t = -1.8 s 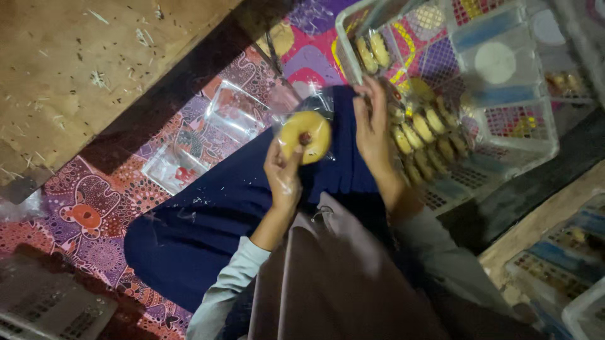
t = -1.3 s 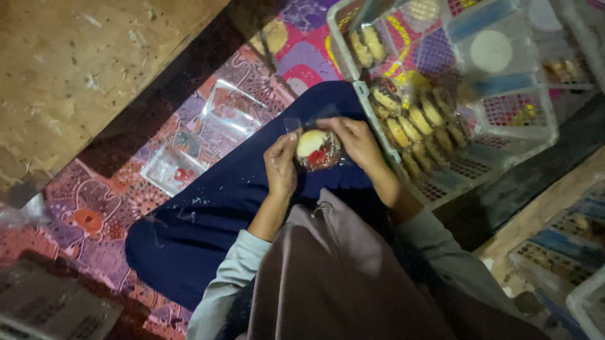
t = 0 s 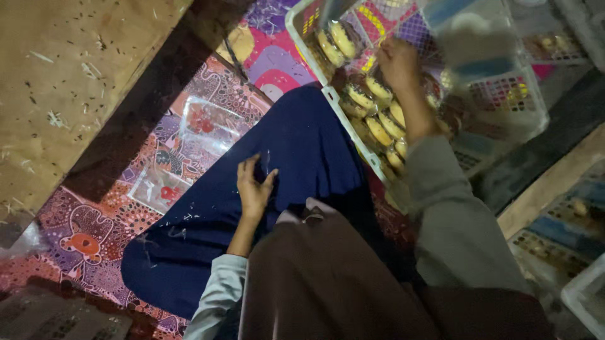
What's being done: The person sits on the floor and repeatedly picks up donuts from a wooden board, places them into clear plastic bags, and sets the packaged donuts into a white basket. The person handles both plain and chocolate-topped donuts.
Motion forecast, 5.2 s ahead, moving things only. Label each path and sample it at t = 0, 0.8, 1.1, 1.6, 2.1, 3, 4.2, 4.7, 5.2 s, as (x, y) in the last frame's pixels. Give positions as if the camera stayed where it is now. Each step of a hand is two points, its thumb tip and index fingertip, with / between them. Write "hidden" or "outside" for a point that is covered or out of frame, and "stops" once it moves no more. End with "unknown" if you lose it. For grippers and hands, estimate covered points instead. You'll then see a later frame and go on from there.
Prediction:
clear plastic bag with red logo: (214, 127) (214, 127) (208, 136) (185, 158) (217, 169) (185, 146) (196, 114) (163, 97) (138, 98)
donut with chocolate sprinkles and white topping: hidden hidden hidden hidden hidden hidden outside outside (186, 69)
left hand: (271, 172)/(260, 160) (170, 152)/(144, 144) (231, 164)/(221, 147) (211, 154)/(210, 153) (209, 156)/(211, 150) (188, 134)/(184, 135) (210, 128)/(202, 125) (147, 96)/(141, 90) (121, 109)/(125, 97)
right hand: (377, 54)/(381, 50) (353, 66)/(344, 44) (374, 48)/(379, 45) (385, 58)/(388, 53) (227, 144)/(223, 136) (198, 137)/(193, 127) (216, 121)/(196, 110) (219, 35)/outside (223, 95)/(202, 30)

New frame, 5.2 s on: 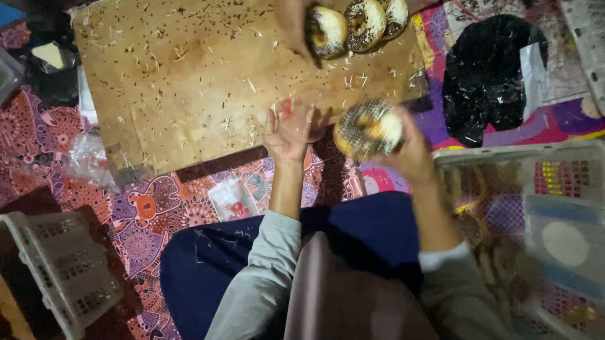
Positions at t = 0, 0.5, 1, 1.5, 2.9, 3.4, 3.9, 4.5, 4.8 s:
clear plastic bag with red logo: (297, 115) (288, 141) (230, 261) (230, 308) (210, 281) (292, 207) (309, 199) stops
donut with chocolate sprinkles and white topping: (369, 130) (287, 148) (222, 272) (222, 318) (207, 284) (291, 208) (309, 199) stops
clear plastic bag with red logo: (233, 201) (233, 201) (233, 201) (233, 201) (233, 201) (233, 201) (241, 207) (239, 212) (277, 167)
left hand: (269, 109)/(280, 104) (307, 175)/(276, 154) (219, 282)/(221, 278) (216, 294)/(218, 286) (200, 301)/(206, 303) (254, 219)/(246, 215) (251, 210)/(249, 205) (248, 202)/(242, 197) (267, 152)/(264, 141)
right hand: (367, 156)/(381, 103) (288, 169)/(305, 130) (244, 266)/(241, 250) (205, 296)/(184, 287) (223, 260)/(231, 261) (298, 198)/(299, 193) (260, 195)/(265, 182) (262, 211)/(252, 194) (296, 190)/(288, 175)

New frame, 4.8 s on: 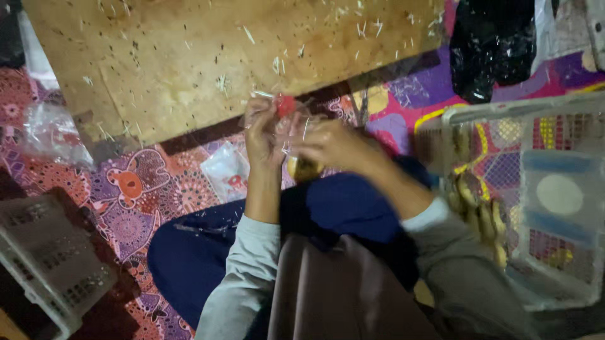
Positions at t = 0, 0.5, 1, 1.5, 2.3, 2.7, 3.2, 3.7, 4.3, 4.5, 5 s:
clear plastic bag with red logo: (305, 165) (305, 165) (305, 165) (305, 165) (305, 165) (305, 165) (305, 165) (327, 169) (357, 174) (529, 212) hidden
donut with chocolate sprinkles and white topping: (305, 165) (305, 165) (305, 165) (305, 165) (305, 165) (305, 165) (305, 165) (327, 169) (357, 174) (529, 212) hidden
clear plastic bag with red logo: (286, 118) (251, 105) (220, 121) (165, 278) (155, 286) (192, 280) (189, 259) (288, 166) (362, 163) (543, 207) hidden
donut with chocolate sprinkles and white topping: hidden outside (226, 119) (175, 267) (165, 277) (199, 274) (193, 255) (291, 163) (357, 160) (538, 204) hidden
left hand: (268, 105)/(264, 92) (214, 111)/(231, 93) (227, 131)/(247, 103) (158, 286)/(154, 281) (163, 297)/(156, 290) (171, 276)/(178, 265) (189, 279)/(196, 281) (248, 189)/(249, 194) (309, 164)/(310, 172) (287, 166)/(284, 175) (164, 236)/(146, 228)
right hand: (300, 148)/(291, 132) (368, 27)/outside (236, 143)/(243, 107) (195, 255)/(190, 241) (192, 273)/(172, 252) (186, 250)/(182, 254) (211, 239)/(222, 238) (286, 159)/(283, 151) (367, 179)/(370, 146) (516, 208)/(544, 191) (510, 223)/(531, 196)

